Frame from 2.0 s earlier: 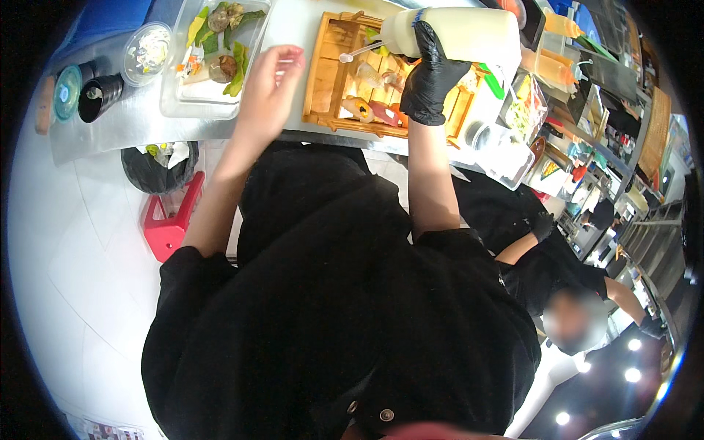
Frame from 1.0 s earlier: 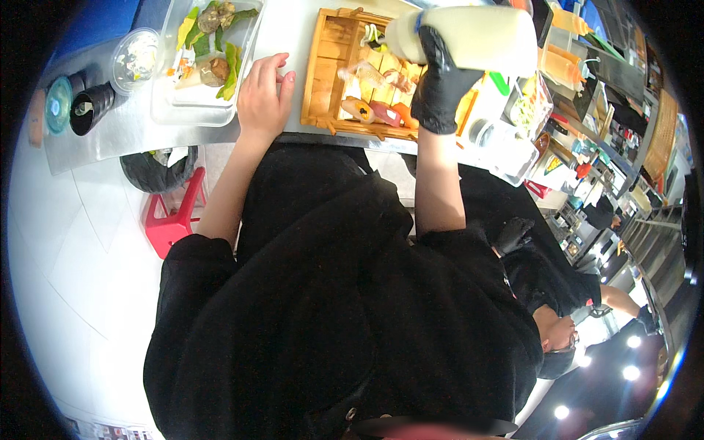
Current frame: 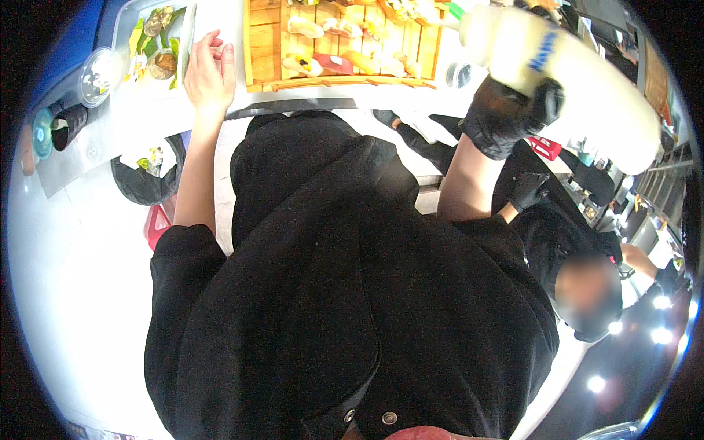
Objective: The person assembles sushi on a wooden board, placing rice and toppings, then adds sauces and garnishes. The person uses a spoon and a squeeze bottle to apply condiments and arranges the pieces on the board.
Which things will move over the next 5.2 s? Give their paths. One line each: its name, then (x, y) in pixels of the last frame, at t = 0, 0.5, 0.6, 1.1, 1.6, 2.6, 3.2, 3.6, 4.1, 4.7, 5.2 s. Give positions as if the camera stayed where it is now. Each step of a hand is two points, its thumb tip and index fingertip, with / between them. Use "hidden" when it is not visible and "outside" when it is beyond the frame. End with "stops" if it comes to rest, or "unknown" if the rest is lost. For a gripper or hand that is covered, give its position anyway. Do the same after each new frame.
large mayonnaise squeeze bottle: (563, 79) (506, 106) (509, 105) (491, 80) (427, 54) (435, 60) (437, 54) (437, 43) (465, 73) (522, 37) outside
left hand: (230, 46)/(219, 32) (223, 42)/(212, 28) (222, 42)/(212, 27) (224, 44)/(212, 29) (226, 45)/(218, 32) (228, 46)/(218, 32) (226, 46)/(217, 33) (226, 47)/(218, 32) (225, 49)/(215, 33) (226, 104)/(207, 96) (305, 157)/(300, 154)
right hand: (490, 72)/(512, 53) (505, 111)/(495, 78) (511, 112)/(495, 76) (481, 77)/(488, 64) (388, 55)/(411, 42) (396, 55)/(423, 41) (400, 55)/(423, 43) (395, 48)/(423, 32) (432, 75)/(459, 59) (530, 30)/(507, 19) outside

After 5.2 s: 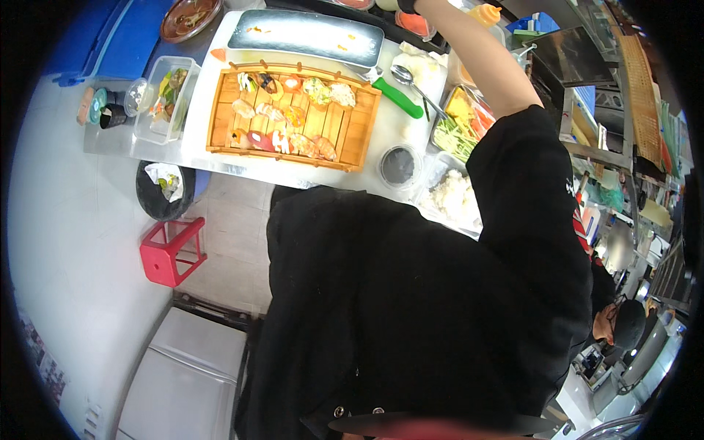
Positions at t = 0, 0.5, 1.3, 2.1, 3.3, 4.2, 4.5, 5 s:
round lidded tub of black roe: (398, 166) (398, 166) (394, 172) (407, 165) (406, 144) outside outside outside
metal spoon: (418, 90) (418, 90) (418, 90) (418, 90) (418, 90) (418, 91) (404, 83) (452, 217)
left hand: (276, 232)/(274, 229) (261, 216)/(260, 215) (376, 177)/(422, 148) (421, 139)/(408, 127) (402, 105)/(400, 115) outside (262, 50)/(263, 39) (488, 159)/(500, 147)
right hand: outside (420, 66)/(435, 52) (384, 179)/(406, 152) (401, 167)/(410, 154) (376, 167)/(412, 140) (435, 117)/(437, 111) (423, 95)/(422, 94) (441, 221)/(439, 225)

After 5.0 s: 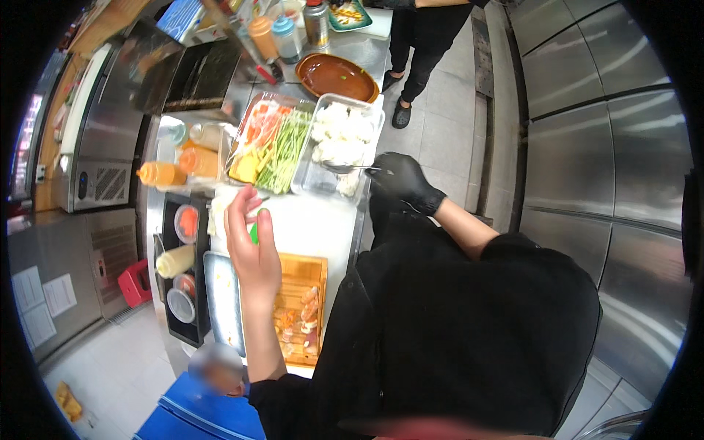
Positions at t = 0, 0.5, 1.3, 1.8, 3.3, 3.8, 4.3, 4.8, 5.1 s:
metal spoon: (357, 167) (403, 96) (441, 101) (439, 50) (321, 219) (329, 241) (342, 215) (290, 310) (290, 334)
small clear tub of orange roe: hidden (298, 5) (269, 35) outside (325, 242) stops
left hand: (262, 210)/(248, 188) outside (269, 38)/(261, 41) (372, 6)/outside (302, 250)/(290, 257) (348, 255)/(347, 250) (351, 305)/(348, 297) (324, 368)/(315, 368) (312, 355)/(302, 359)
right hand: (365, 174)/(373, 170) (414, 110)/(414, 107) (449, 116)/(450, 116) (440, 67)/(444, 70) (327, 211)/(319, 215) (331, 220)/(329, 224) (349, 178)/(345, 182) (275, 278)/(278, 285) (271, 315)/(278, 319)

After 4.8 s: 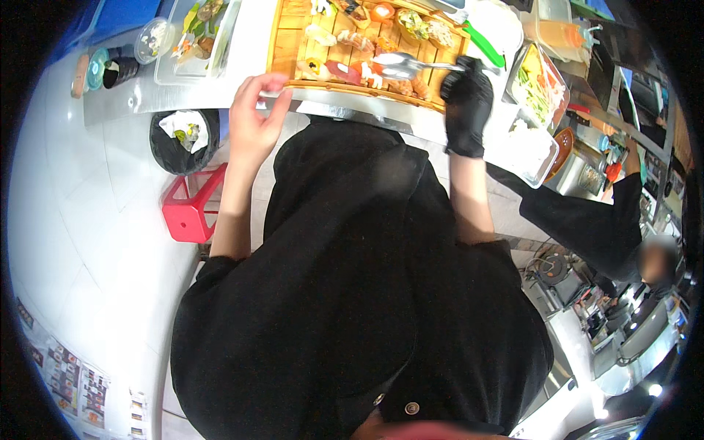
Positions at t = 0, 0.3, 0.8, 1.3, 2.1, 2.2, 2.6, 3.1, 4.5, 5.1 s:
metal spoon: (424, 65) (371, 48) (367, 51) (368, 52) (371, 53) (372, 53) (431, 57) (436, 24) (427, 21) (425, 17)
left hand: (288, 94)/(287, 80) (309, 73)/(306, 58) (316, 70)/(315, 64) (316, 68)/(315, 63) (307, 69)/(306, 65) (306, 70)/(304, 66) (301, 79)/(297, 75) (370, 31)/(375, 10) (379, 21)/(376, 12) (378, 19)/(378, 15)
right hand: (475, 66)/(458, 61) (410, 32)/(390, 36) (406, 33)/(385, 39) (405, 35)/(385, 40) (411, 36)/(390, 42) (414, 36)/(393, 42) (478, 57)/(458, 53) (472, 29)/(456, 25) (441, 23)/(438, 20) (443, 16)/(437, 14)

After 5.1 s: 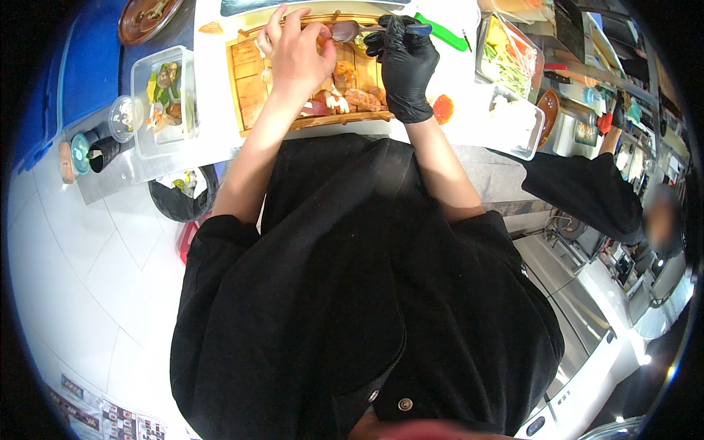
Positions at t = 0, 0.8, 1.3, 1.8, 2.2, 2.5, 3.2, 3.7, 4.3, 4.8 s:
metal spoon: (371, 29) (370, 32) (365, 34) (374, 31) (303, 22) (325, 24) (367, 30) (353, 28) (365, 27) (373, 29)
left hand: (327, 41)/(326, 37) (330, 41)/(327, 33) (327, 42)/(323, 38) (328, 40)/(326, 37) (239, 61)/(229, 56) (153, 149)/(143, 143) (325, 48)/(321, 39) stops
right hand: (388, 23)/(382, 22) (381, 33)/(379, 28) (373, 33)/(372, 27) (402, 24)/(388, 23) (322, 26)/(315, 18) (159, 125)/(160, 121) (383, 25)/(380, 18) (358, 11)/(364, 13) (381, 8)/(374, 18) (397, 13)/(384, 20)

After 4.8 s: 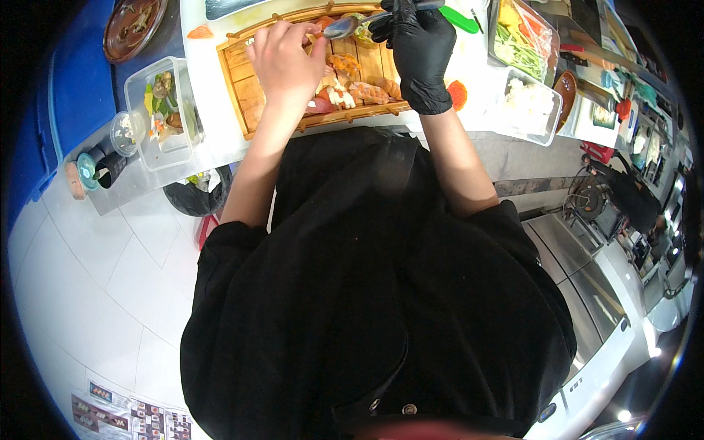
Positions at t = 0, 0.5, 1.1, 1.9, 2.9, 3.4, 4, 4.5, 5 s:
metal spoon: (372, 18) (371, 21) (372, 20) (377, 19) (499, 113) (469, 111) (487, 110) (378, 19) (368, 27)
left hand: (320, 39)/(316, 33) (322, 37)/(316, 31) (320, 36)/(318, 32) (316, 37)/(316, 29) (389, 112)/(392, 92) (432, 108)/(438, 82) (380, 96)/(379, 70) (330, 34)/(329, 18) (326, 30)/(325, 23)
right hand: outside/(384, 7) (396, 5)/(385, 6) (401, 6)/(385, 9) (416, 3)/(394, 10) (521, 121)/(509, 112) (489, 116)/(477, 111) (522, 123)/(503, 112) (414, 10)/(395, 13) (387, 28)/(381, 25)

